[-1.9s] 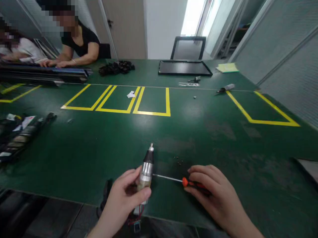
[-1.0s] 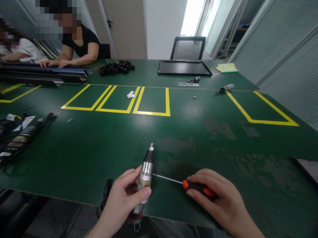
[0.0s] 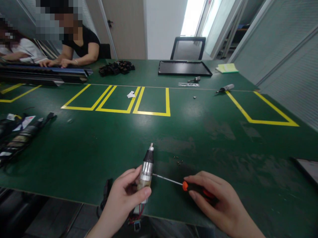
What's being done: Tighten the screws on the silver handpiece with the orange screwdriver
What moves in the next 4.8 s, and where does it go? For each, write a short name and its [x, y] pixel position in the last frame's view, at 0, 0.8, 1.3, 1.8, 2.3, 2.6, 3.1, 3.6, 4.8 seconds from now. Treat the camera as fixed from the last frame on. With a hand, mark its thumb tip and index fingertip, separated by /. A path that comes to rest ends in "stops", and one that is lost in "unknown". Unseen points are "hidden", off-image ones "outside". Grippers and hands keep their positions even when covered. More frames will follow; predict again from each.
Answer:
orange and black screwdriver: [185, 186] [185, 183] [185, 181] [184, 180] [184, 180] [185, 180] stops
right hand: [191, 188]/[183, 182] [190, 185]/[178, 176] [189, 183]/[182, 176] [189, 183]/[185, 179] [191, 181]/[185, 184] [192, 184]/[188, 180] [189, 185]/[184, 176] [192, 182]/[187, 176] [194, 181]/[189, 179]

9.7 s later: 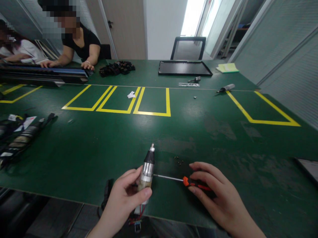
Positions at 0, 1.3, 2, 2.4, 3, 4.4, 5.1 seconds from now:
right hand: [192, 183]/[189, 179] [189, 189]/[185, 179] [191, 185]/[185, 174] [190, 184]/[186, 181] [189, 185]/[186, 179] [193, 183]/[185, 181] [191, 185]/[185, 177]

